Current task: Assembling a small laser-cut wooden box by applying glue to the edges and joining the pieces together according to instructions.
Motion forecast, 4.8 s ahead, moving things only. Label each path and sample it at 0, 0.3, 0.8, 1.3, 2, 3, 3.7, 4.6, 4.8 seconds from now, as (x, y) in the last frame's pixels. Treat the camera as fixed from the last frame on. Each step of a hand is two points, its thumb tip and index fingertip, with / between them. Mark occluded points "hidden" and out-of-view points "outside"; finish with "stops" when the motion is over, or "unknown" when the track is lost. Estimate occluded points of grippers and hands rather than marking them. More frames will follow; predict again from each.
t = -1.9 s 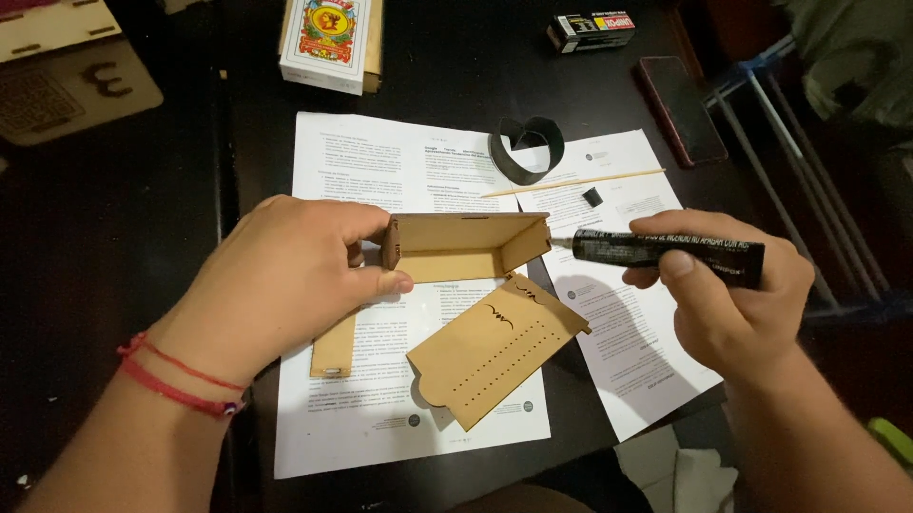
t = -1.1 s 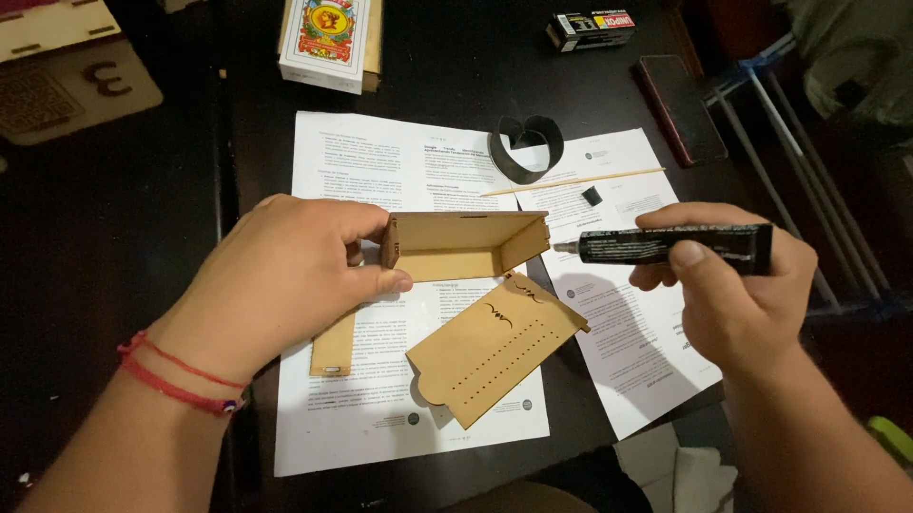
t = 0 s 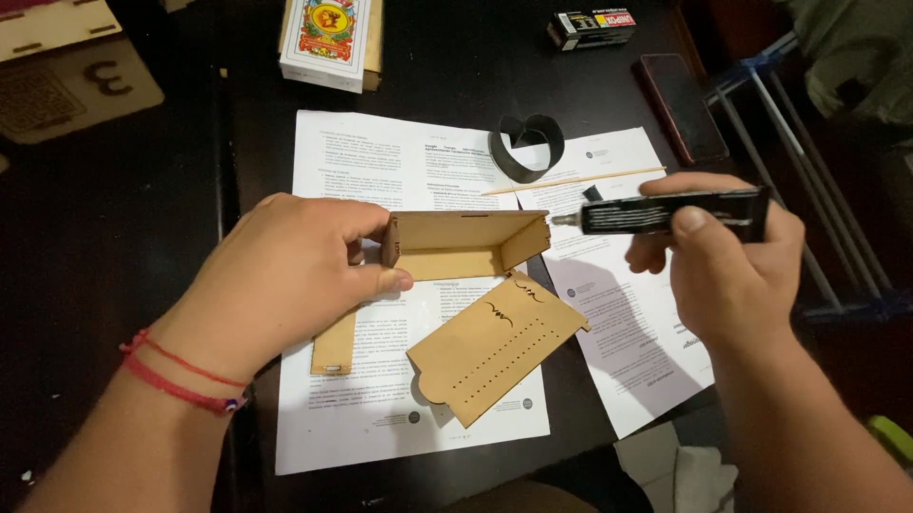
black glue tube: (668, 215) (664, 224) (640, 233) (641, 237) (616, 230) (679, 145) (682, 159) outside (839, 123)
left hand: (401, 282)/(367, 280) (405, 281)/(371, 285) (401, 280)/(373, 281) (401, 281)/(371, 276) (404, 280)/(373, 280) (415, 290)/(379, 277) (420, 289)/(390, 264) (403, 261)/(377, 204) (367, 237)/(366, 188)
right hand: (678, 215)/(650, 191) (668, 221)/(646, 194) (643, 230)/(625, 202) (645, 232)/(627, 206) (621, 226)/(602, 204) (763, 133)/(679, 105) (775, 151)/(718, 123) outside (904, 188)/(861, 129)

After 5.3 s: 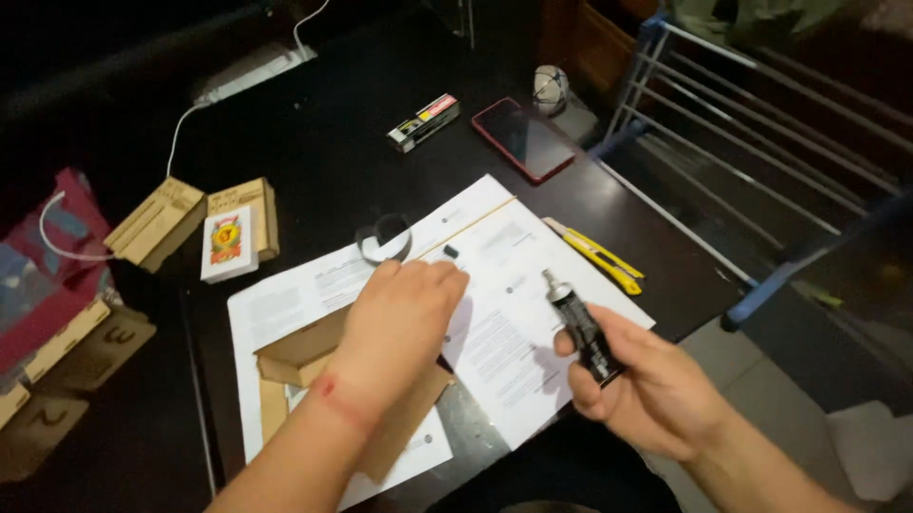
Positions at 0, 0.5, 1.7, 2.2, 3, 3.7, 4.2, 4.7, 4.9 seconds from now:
black glue tube: (586, 333) (611, 350) (537, 462) (498, 494) (498, 506) (497, 278) (502, 280) (515, 284) (515, 284)
small black glue cap: (451, 251) hidden (463, 470) outside outside (471, 271) stops
narrow wooden side strip with hinge ring: (272, 406) (272, 406) (272, 406) (272, 406) (272, 406) (247, 422) (157, 450) (305, 393) (294, 385)
left hand: (427, 302)/(446, 304) (423, 267)/(440, 271) (464, 472)/(459, 456) outside/(388, 472) outside (244, 460)/(236, 470) (139, 501)/(142, 504) (249, 456)/(254, 456) (230, 433)/(237, 440)
right hand: (607, 327)/(563, 308) (624, 344)/(574, 336) (562, 485)/(519, 441) (515, 506)/(487, 485) outside (507, 293)/(493, 255) (497, 294)/(496, 256) (326, 417)/(313, 425) (307, 395)/(309, 425)

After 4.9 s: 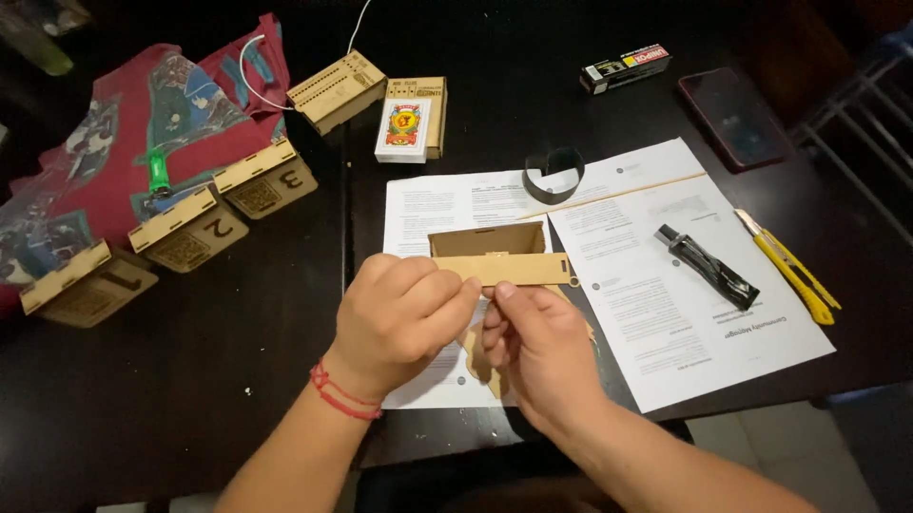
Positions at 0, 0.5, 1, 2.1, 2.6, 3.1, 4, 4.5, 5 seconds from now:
narrow wooden side strip with hinge ring: (502, 269) (507, 254) (509, 253) (499, 247) stops
left hand: (467, 284)/(464, 293) (433, 255)/(417, 176) (453, 272)/(446, 213) (477, 255)/(480, 222) (485, 252)/(486, 226) (485, 255)/(485, 229) (487, 252)/(485, 229) (486, 255)/(485, 230) (479, 252)/(481, 229)
right hand: (502, 284)/(493, 313) (511, 264)/(498, 279) (509, 261)/(497, 277) (499, 256)/(494, 300) (504, 256)/(498, 282) (505, 258)/(498, 296) (506, 252)/(499, 295) (503, 248)/(495, 295) (513, 259)/(513, 321)

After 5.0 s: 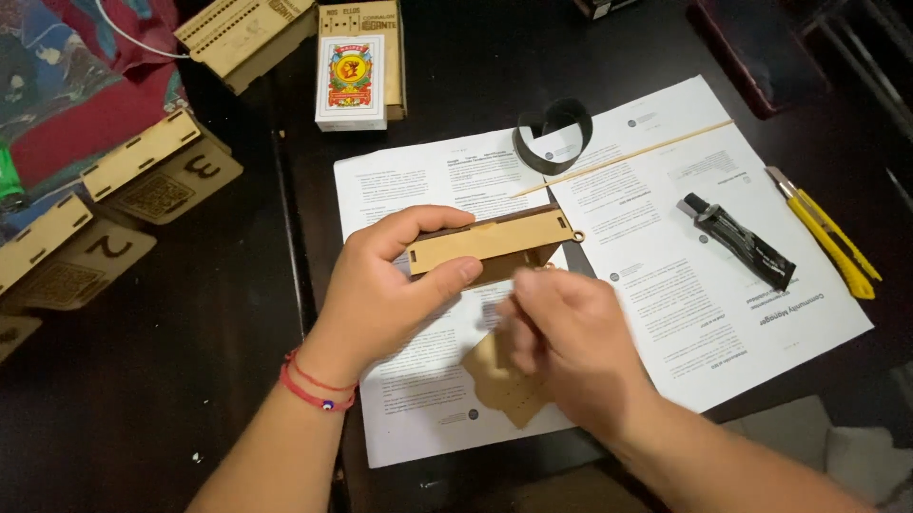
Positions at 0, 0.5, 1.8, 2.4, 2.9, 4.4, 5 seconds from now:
open wooden box body: (488, 256) (484, 262) (498, 267) (498, 268) (489, 262) (482, 268) (466, 264)
narrow wooden side strip with hinge ring: (489, 241) (490, 253) (493, 260) (485, 261) (482, 256) (479, 234) (459, 227)
left hand: (470, 263)/(469, 228) (476, 279)/(472, 237) (475, 284)/(472, 239) (432, 274)/(466, 234) (439, 267)/(449, 239) (460, 254)/(452, 225) (441, 246)/(432, 219)
right hand: (516, 270)/(524, 353) (570, 245)/(553, 201) (574, 260)/(558, 222) (572, 264)/(557, 238) (571, 253)/(531, 218) (533, 277)/(521, 174) (592, 263)/(580, 254)

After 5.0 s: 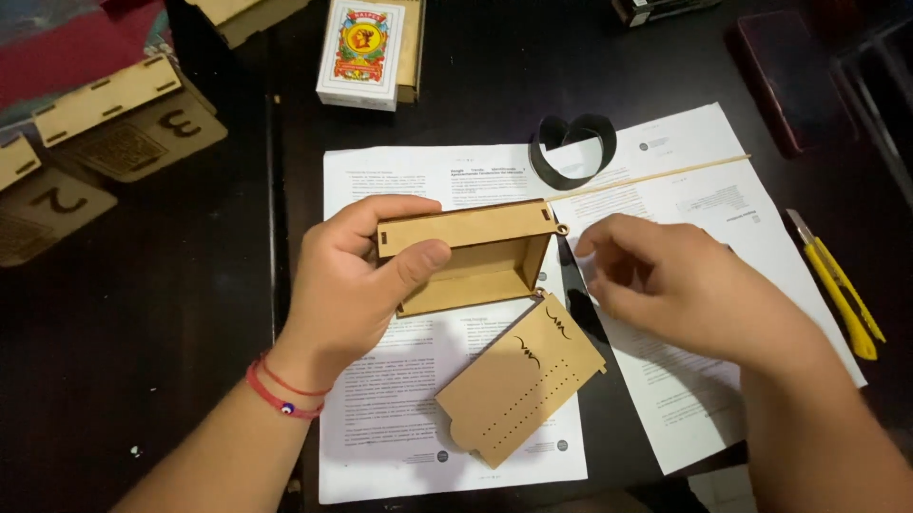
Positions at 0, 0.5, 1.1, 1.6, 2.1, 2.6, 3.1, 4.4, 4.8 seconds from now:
open wooden box body: (465, 266) (465, 270) (469, 275) (467, 277) (466, 276) (467, 279) (468, 279) (495, 300) (505, 290)
narrow wooden side strip with hinge ring: (466, 227) (465, 230) (467, 238) (466, 237) (465, 234) (466, 238) (466, 237) (490, 276) (506, 267)
perforated engraved wooden lid: (518, 380) (518, 380) (512, 389) (502, 386) (494, 390) (487, 412) outside (486, 369) (515, 360)
left hand: (444, 246)/(437, 214) (447, 250)/(434, 218) (448, 258)/(440, 224) (453, 257)/(441, 226) (449, 252)/(440, 221) (451, 259)/(440, 225) (449, 258)/(441, 226) (462, 296)/(474, 269) (501, 293)/(480, 256)
right hand: (598, 284)/(586, 271) (596, 387)/(570, 299) (619, 389)/(553, 330) (564, 398)/(547, 316) (552, 391)/(545, 307) (558, 398)/(547, 348) outside/(697, 483) (562, 303)/(554, 326) (579, 279)/(584, 273)

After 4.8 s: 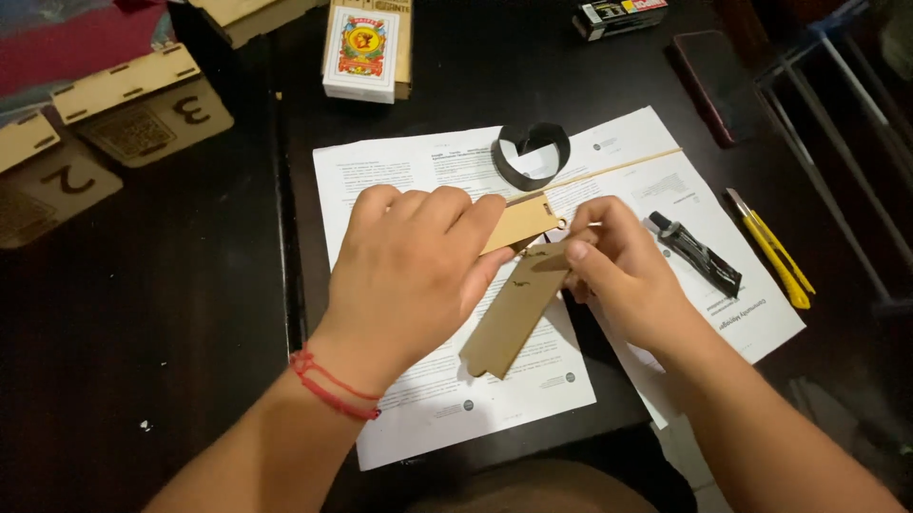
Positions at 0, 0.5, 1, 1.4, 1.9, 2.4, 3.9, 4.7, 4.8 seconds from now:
open wooden box body: (511, 245) (510, 239) (507, 232) (503, 232) (497, 234) (502, 226) (496, 218) (494, 229) (494, 229)
narrow wooden side strip with hinge ring: (511, 225) (510, 220) (507, 218) (504, 217) (492, 213) (495, 210) (494, 197) (496, 215) (495, 214)
perforated engraved wooden lid: (521, 308) (523, 308) (531, 307) (534, 310) (516, 302) (504, 294) (485, 268) (499, 259) (498, 259)
left hand: (506, 250)/(489, 215) (507, 248)/(485, 204) (502, 251)/(477, 207) (502, 247)/(474, 211) (495, 240)/(468, 203) (496, 241)/(474, 196) (503, 229)/(481, 176) (486, 235)/(489, 193) (484, 231)/(487, 191)
right hand: (569, 241)/(571, 240) (575, 229)/(572, 239) (580, 226)/(577, 233) (581, 228)/(580, 235) (555, 231)/(548, 229) (546, 224)/(540, 215) (534, 203)/(526, 179) (546, 209)/(536, 204) (545, 209)/(533, 202)

